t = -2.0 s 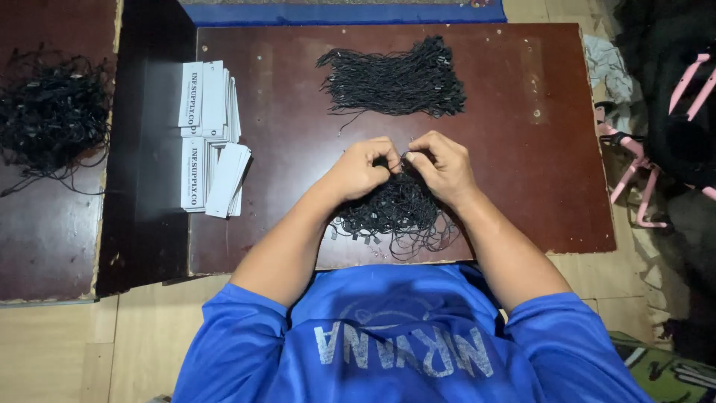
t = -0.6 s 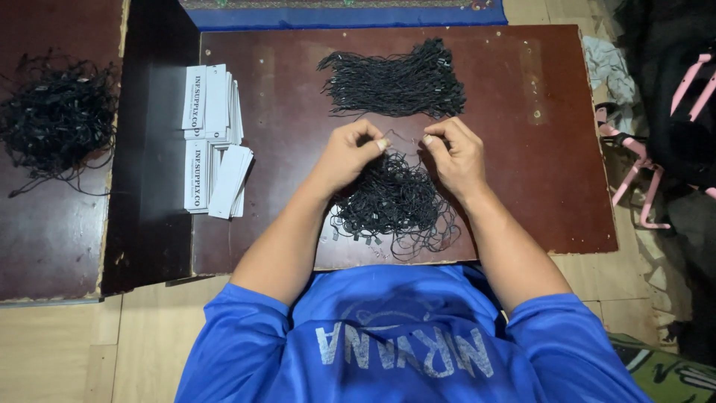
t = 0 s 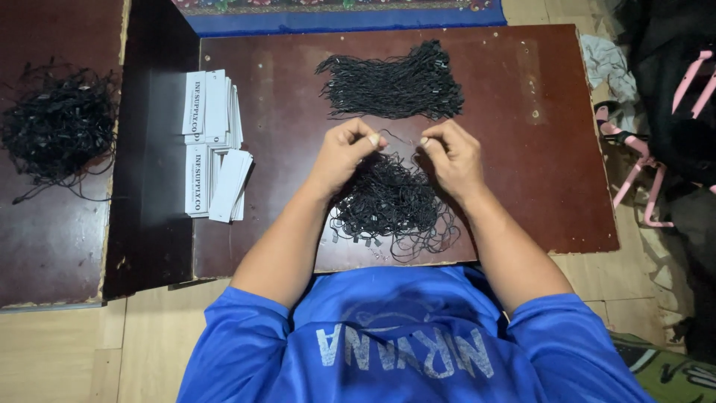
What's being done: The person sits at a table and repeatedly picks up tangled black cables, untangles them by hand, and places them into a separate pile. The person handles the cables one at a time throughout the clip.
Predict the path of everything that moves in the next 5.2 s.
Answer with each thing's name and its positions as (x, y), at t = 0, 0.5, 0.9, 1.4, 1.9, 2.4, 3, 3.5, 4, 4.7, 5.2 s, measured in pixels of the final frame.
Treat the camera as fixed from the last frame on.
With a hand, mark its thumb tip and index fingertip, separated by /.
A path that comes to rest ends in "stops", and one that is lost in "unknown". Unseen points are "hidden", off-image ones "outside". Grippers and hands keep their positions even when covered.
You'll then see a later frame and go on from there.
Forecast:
black cord: (402, 141) (395, 123) (394, 136) (392, 133) (393, 132) (393, 128) (394, 129) (395, 120) stops
left hand: (381, 137)/(381, 139) (353, 122)/(348, 126) (354, 140)/(348, 140) (346, 131)/(341, 124) (337, 133)/(341, 127) (340, 131)/(342, 126) (376, 149)/(380, 145) (375, 143)/(384, 135) (385, 165)/(385, 159) (377, 146)/(380, 135) (379, 169)/(381, 163)
right hand: (427, 138)/(425, 136) (442, 125)/(444, 122) (435, 133)/(438, 128) (436, 133)/(439, 127) (455, 131)/(445, 130) (451, 133)/(445, 125) (430, 141)/(423, 140) (424, 145)/(412, 132) (399, 173)/(405, 174) (401, 173)/(404, 173) (379, 195)/(380, 188)

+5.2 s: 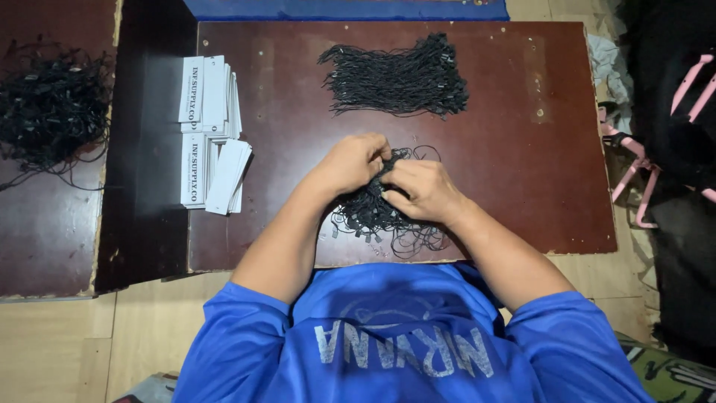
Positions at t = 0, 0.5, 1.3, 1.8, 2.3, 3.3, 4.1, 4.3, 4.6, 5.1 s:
black cord: hidden (395, 165) (406, 159) (408, 158) (407, 155) (399, 126) (396, 121) stops
left hand: (382, 164)/(384, 158) (383, 164)/(386, 160) (405, 179)/(400, 166) (400, 167)/(400, 166) (397, 168)/(401, 163) (349, 128)/(340, 128) (343, 130)/(345, 130) (343, 130)/(345, 127) (369, 139)/(371, 135) (372, 137)/(374, 135)
right hand: (382, 191)/(384, 184) (401, 170)/(397, 173) (415, 152)/(408, 153) (422, 149)/(415, 143) (415, 148)/(411, 149) (448, 128)/(446, 119) (455, 131)/(447, 130) (456, 130)/(447, 124) (426, 143)/(419, 142) (438, 134)/(429, 134)

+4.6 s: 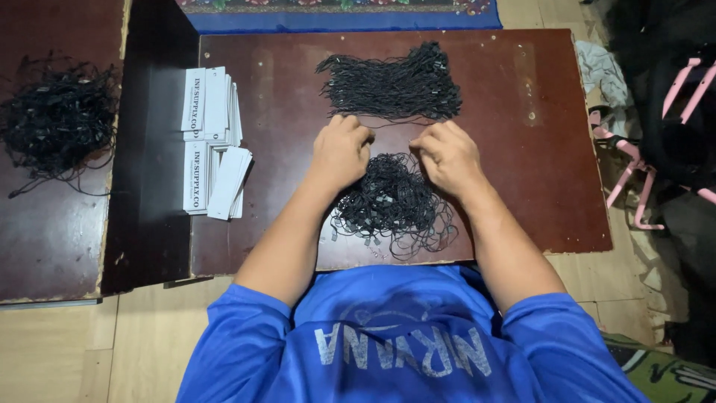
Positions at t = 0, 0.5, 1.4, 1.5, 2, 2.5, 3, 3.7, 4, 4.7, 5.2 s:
black cord: hidden hidden hidden (382, 171) (391, 158) (410, 132) (391, 137) (394, 132) (394, 130) (392, 126) (390, 124)
left hand: (365, 144)/(368, 141) (369, 143)/(370, 140) (373, 171)/(377, 164) (375, 171)/(379, 164) (385, 149)/(386, 143) (373, 141)/(377, 144) (346, 137)/(338, 136) (345, 143)/(348, 143) (345, 138)/(352, 133) (344, 137)/(346, 132) (371, 154)/(374, 148)
right hand: (422, 147)/(415, 146) (433, 139)/(424, 139) (386, 189)/(388, 189) (387, 181)/(386, 177) (397, 165)/(399, 165) (457, 125)/(457, 129) (438, 137)/(438, 134) (449, 142)/(442, 144) (452, 139)/(438, 131) (445, 140)/(430, 135) (415, 161)/(409, 160)

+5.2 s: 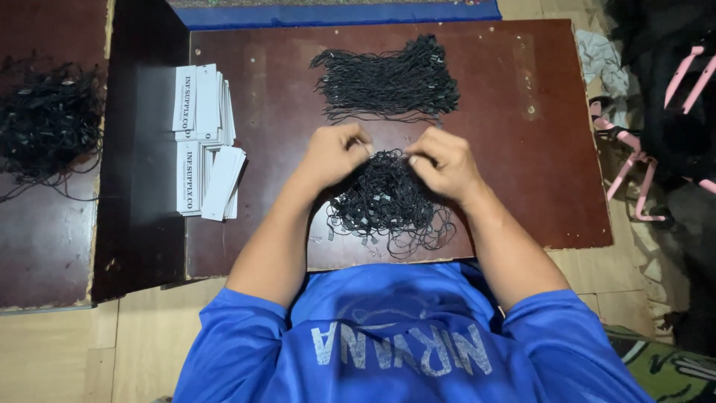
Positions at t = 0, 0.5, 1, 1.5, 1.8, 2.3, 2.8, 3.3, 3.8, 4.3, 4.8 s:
black cord: hidden hidden (383, 174) (392, 164) (393, 165) (389, 160) (398, 158) (393, 119) (387, 132) (390, 127) (388, 122)
left hand: (368, 150)/(371, 144) (369, 171)/(373, 160) (368, 172)/(373, 160) (387, 169)/(387, 150) (390, 174)/(391, 163) (382, 152)/(383, 154) (397, 171)/(395, 175) (347, 131)/(340, 127) (336, 132)/(327, 131) (333, 134)/(337, 132) (331, 134)/(338, 125)
right hand: (412, 157)/(406, 156) (378, 194)/(392, 197) (391, 175)/(392, 174) (398, 169)/(393, 165) (400, 167)/(397, 158) (395, 168)/(394, 159) (406, 151)/(403, 151) (448, 119)/(443, 114) (440, 131)/(437, 125) (454, 130)/(444, 127) (447, 131)/(437, 126)

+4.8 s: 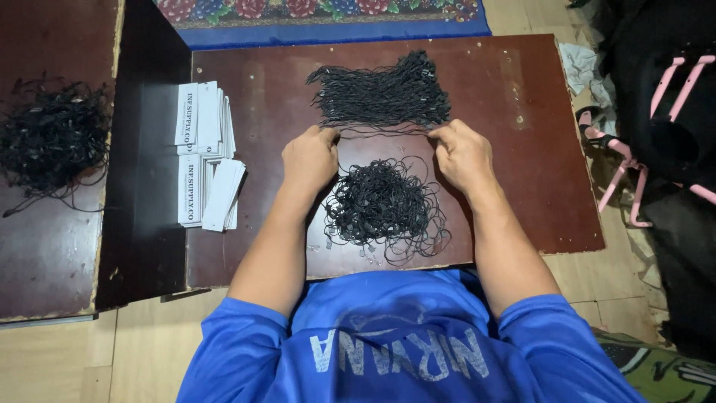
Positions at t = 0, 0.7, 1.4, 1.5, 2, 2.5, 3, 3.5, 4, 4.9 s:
black cord: hidden hidden hidden hidden hidden hidden hidden (382, 177) (396, 167) (402, 155)
left hand: (329, 146)/(336, 138) (354, 150)/(358, 145) (354, 142)/(359, 137) (364, 150)/(366, 145) (360, 173)/(361, 168) (366, 167)/(370, 160) (367, 184)/(370, 173) (367, 184)/(373, 177) (391, 188)/(392, 184) (364, 157)/(364, 160)
right hand: (441, 142)/(431, 137) (426, 144)/(415, 141) (426, 143)/(418, 138) (411, 157)/(405, 154) (368, 204)/(369, 201) (386, 184)/(382, 182) (381, 190)/(377, 191) (389, 178)/(386, 178) (403, 163)/(402, 164) (441, 132)/(439, 132)

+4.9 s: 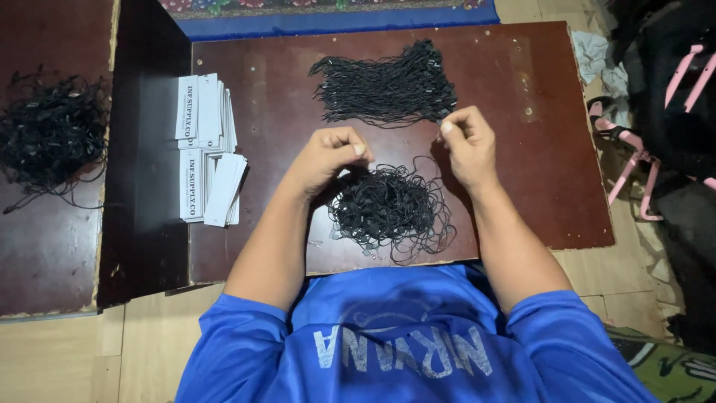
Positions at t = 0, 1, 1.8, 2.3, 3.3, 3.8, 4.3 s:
black cord: (405, 148) (392, 120) (389, 139) (387, 135) (388, 130) stops
left hand: (366, 150)/(367, 153) (334, 125)/(337, 127) (337, 145)/(338, 141) (335, 133)/(329, 132) (375, 156)/(378, 149) (370, 163)/(375, 158) (377, 173)/(378, 165)
right hand: (445, 124)/(444, 124) (452, 119)/(450, 113) (445, 135)/(439, 132) (436, 137)/(436, 132) (414, 153)/(403, 143) (405, 167)/(401, 163) (382, 183)/(382, 181)

